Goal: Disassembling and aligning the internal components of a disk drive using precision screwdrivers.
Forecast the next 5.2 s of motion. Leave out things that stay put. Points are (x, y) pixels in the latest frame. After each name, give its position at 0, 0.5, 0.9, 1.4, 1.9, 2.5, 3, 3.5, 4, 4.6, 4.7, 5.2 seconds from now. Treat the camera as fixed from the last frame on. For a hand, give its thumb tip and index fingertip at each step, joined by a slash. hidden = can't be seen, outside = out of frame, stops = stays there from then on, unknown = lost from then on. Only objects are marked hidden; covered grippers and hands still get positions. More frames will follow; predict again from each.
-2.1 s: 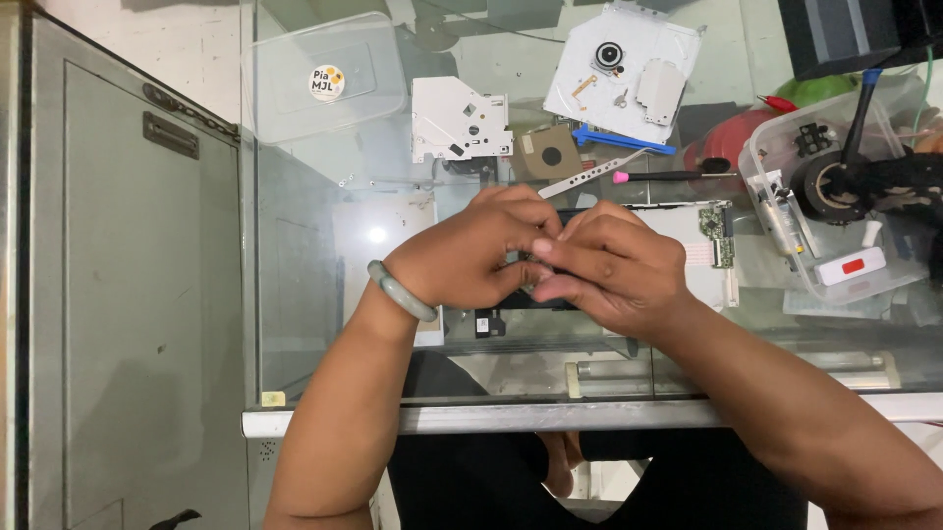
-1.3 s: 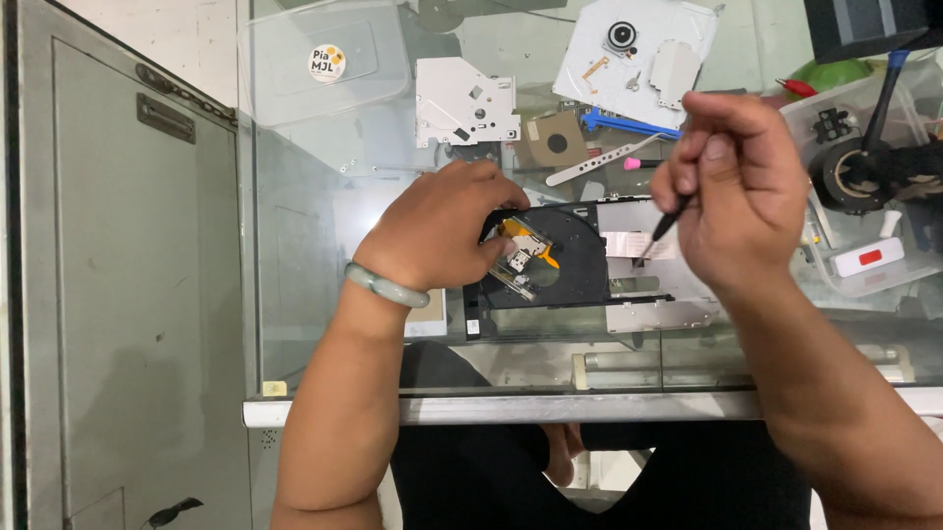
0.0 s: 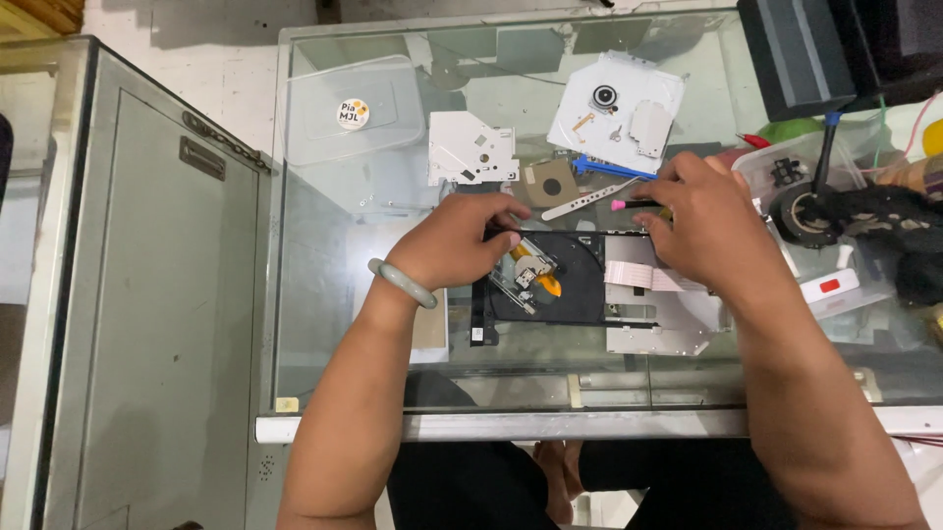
opened black and silver disk drive: (592, 280) (596, 282) (590, 279) (592, 282) (588, 280) (586, 279) (588, 279) (599, 267) (606, 252) (618, 248) stops
black screwdriver with pink cap: (642, 205) (667, 219) (595, 260) (586, 245) (576, 248) (567, 261) (558, 279) (578, 280) (646, 278) (664, 303) (656, 289) (650, 284)
black screwdriver with yellow cap: (665, 216) (694, 229) (730, 243) stops
left hand: (513, 235)/(528, 219) (519, 235)/(532, 221) (529, 237)/(537, 209) (526, 243)/(535, 213) (525, 237)/(535, 213) (526, 237)/(536, 214) (526, 237)/(532, 228) (529, 229)/(529, 194) (514, 203)/(516, 202) (541, 259)/(544, 188) stops
right hand: (641, 214)/(632, 196) (678, 221)/(694, 207) (599, 275)/(581, 270) (572, 257)/(555, 261) (573, 257)/(556, 260) (564, 273)/(547, 272) (542, 297)/(543, 287) (548, 282)/(569, 288) (627, 289)/(621, 277) (633, 309)/(634, 299) (626, 292)/(625, 287) (621, 288)/(624, 282)

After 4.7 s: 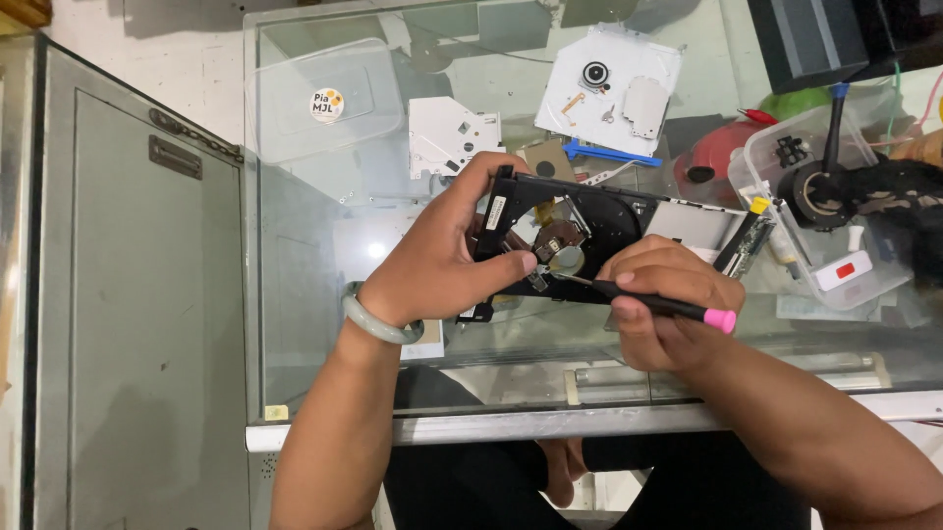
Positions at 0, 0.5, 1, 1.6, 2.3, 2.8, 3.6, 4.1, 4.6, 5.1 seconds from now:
black screwdriver with pink cap: (648, 299) (648, 294) (646, 293) (640, 290) (635, 299) (644, 302) (638, 301) (615, 299) (601, 308) (700, 281)
left hand: (525, 254)/(531, 180) (524, 252)/(530, 175) (531, 263)/(529, 184) (534, 265)/(529, 185) (541, 269)/(530, 181) (537, 263)/(529, 184) (536, 258)/(531, 181) (525, 248)/(528, 181) (534, 251)/(530, 175) (543, 261)/(539, 183)
right hand: (620, 289)/(619, 283) (614, 285)/(618, 277) (619, 287)/(626, 274) (612, 284)/(616, 271) (610, 288)/(609, 277) (621, 291)/(623, 280) (612, 289)/(610, 281) (575, 289)/(589, 282) (564, 295)/(602, 297) (677, 267)/(666, 236)

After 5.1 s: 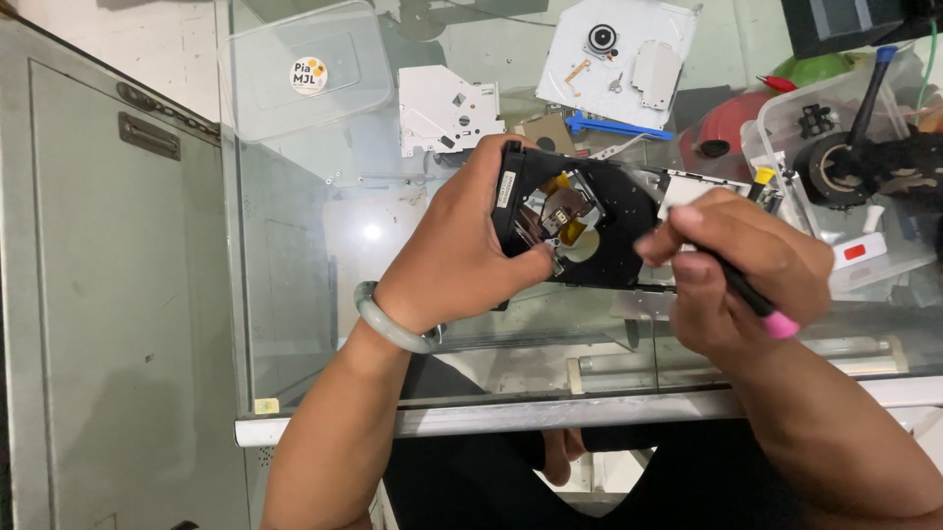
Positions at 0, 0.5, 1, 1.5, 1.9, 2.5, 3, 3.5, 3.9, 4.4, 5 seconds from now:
opened black and silver disk drive: (622, 225) (618, 218) (619, 218) (620, 218) (615, 239) (613, 267) (608, 266) (610, 265) (607, 267) stops
black screwdriver with pink cap: (719, 268) (609, 225) (604, 223) (617, 221) (632, 213) (634, 212) (577, 252) (579, 255) (679, 212) (584, 239) (570, 252)
left hand: (546, 246)/(540, 160) (532, 231)/(547, 149) (537, 231)/(549, 148) (539, 234)/(549, 150) (543, 223)/(549, 179) (534, 273)/(506, 216) (522, 268)/(508, 219) (523, 274)/(509, 218) (528, 256)/(499, 222) (509, 252)/(506, 212) (517, 252)/(529, 216)
right hand: (694, 252)/(682, 218) (568, 250)/(570, 241) (570, 248)/(567, 242) (574, 245)/(575, 231) (591, 225)/(586, 210) (616, 206)/(598, 200) (582, 281)/(545, 287) (606, 285)/(553, 293) (664, 209)/(639, 196) (566, 242)/(555, 254) (555, 251)/(543, 267)

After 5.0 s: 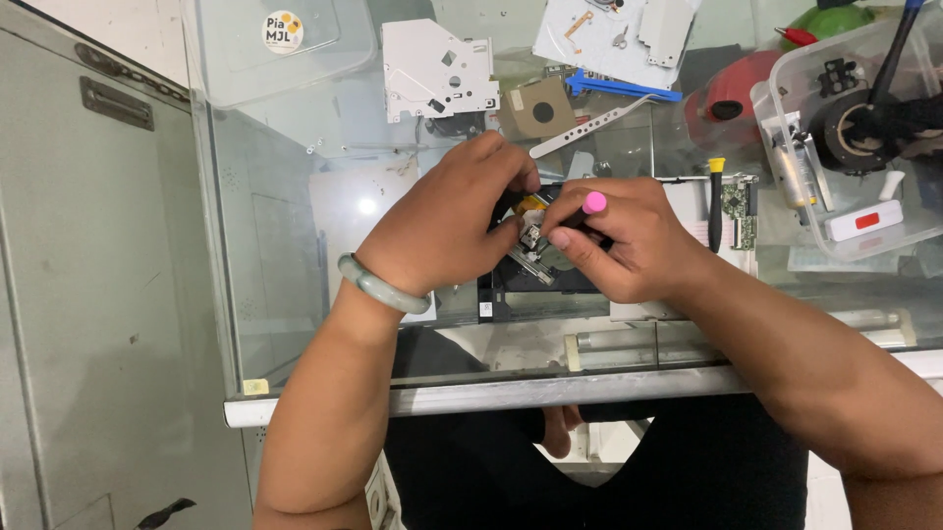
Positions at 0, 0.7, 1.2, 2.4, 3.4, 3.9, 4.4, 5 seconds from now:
black screwdriver with pink cap: (572, 222) (571, 222) (569, 230) (565, 170) (623, 162) (588, 212) (572, 212) (576, 209)
left hand: (515, 223)/(527, 184) (525, 247)/(530, 203) (524, 247)/(532, 204) (532, 255)/(546, 201) (536, 254)/(545, 200) (528, 254)/(537, 198) stops
right hand: (555, 221)/(543, 238) (555, 222)/(538, 233) (550, 230)/(534, 238) (531, 233)/(570, 258) (621, 171)/(636, 150) (580, 205)/(574, 206) (557, 204)/(551, 210) (565, 199)/(558, 209)

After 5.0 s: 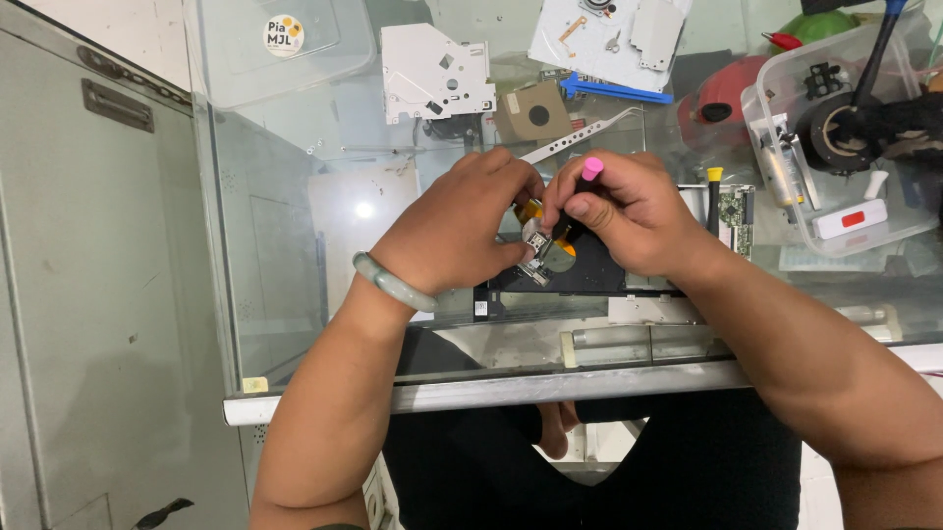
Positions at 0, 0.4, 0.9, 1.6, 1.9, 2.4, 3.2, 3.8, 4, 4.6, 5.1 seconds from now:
black screwdriver with pink cap: (570, 208) (567, 213) (566, 254) (570, 251) (579, 247) hidden hidden hidden hidden hidden (626, 173)
left hand: (524, 255)/(532, 197) (525, 254)/(533, 199) (525, 252)/(533, 197) (527, 252)/(535, 196) (546, 270)/(551, 232) (558, 270)/(548, 250) (560, 269)/(546, 256) (557, 271)/(545, 262) (553, 272)/(547, 263) (540, 268)/(545, 258) (513, 223)/(459, 197)
right hand: (560, 198)/(552, 207) (554, 207)/(547, 216) (549, 259)/(546, 262) (528, 252)/(558, 255) (521, 252)/(557, 249) (561, 235)/(536, 241) (556, 240)/(536, 230) (552, 248)/(543, 254) (541, 250)/(535, 260) (530, 256)/(532, 237) (606, 179)/(633, 135)

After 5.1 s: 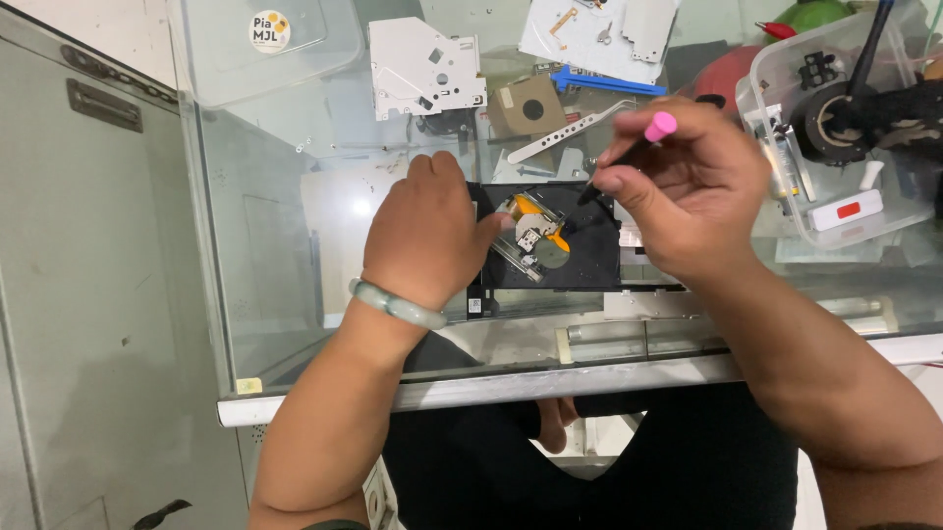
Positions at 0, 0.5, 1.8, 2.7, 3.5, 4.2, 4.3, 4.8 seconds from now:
opened black and silver disk drive: (595, 240) (597, 192) (637, 145) (652, 146) (654, 135) (659, 136) stops
black screwdriver with pink cap: (619, 166) (634, 170) (684, 223) (653, 234) (638, 251) (630, 265) (627, 270) (630, 274)
left hand: (507, 218)/(452, 193) (503, 131)/(483, 113) (529, 190)/(540, 121) (547, 185)/(540, 134) (542, 180)/(533, 151) (547, 187)/(538, 173) stops
right hand: (599, 172)/(625, 128) (629, 184)/(664, 163) (659, 223)/(656, 192) (620, 228)/(627, 213) (607, 239)/(612, 236) (605, 246)/(605, 220) (600, 246)/(604, 224) (599, 241)/(630, 245)

